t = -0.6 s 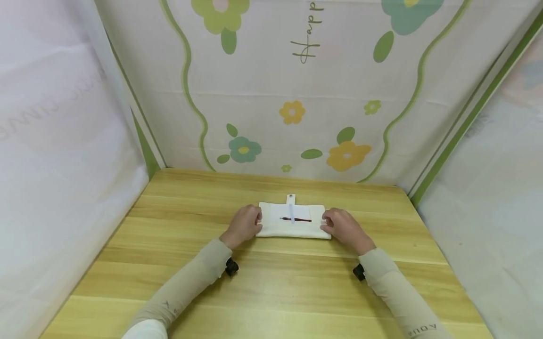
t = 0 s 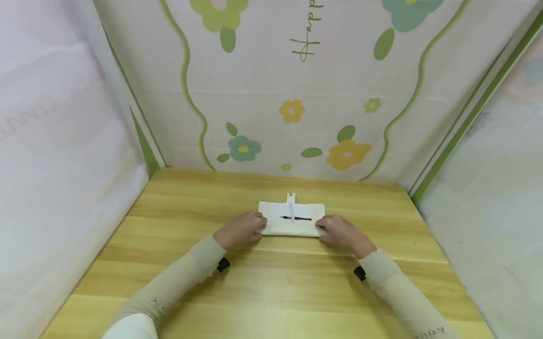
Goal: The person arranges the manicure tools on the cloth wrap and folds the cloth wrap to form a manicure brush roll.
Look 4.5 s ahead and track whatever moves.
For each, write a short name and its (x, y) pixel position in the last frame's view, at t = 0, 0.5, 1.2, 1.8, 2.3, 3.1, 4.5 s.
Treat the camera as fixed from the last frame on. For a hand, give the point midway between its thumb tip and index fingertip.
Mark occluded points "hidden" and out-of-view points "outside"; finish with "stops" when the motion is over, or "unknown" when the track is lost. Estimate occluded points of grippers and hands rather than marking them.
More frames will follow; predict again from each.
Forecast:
left hand: (260, 236) (263, 217) (278, 215) stops
right hand: (320, 237) (319, 220) (317, 209) (294, 196) (293, 196) (292, 208) (291, 218)

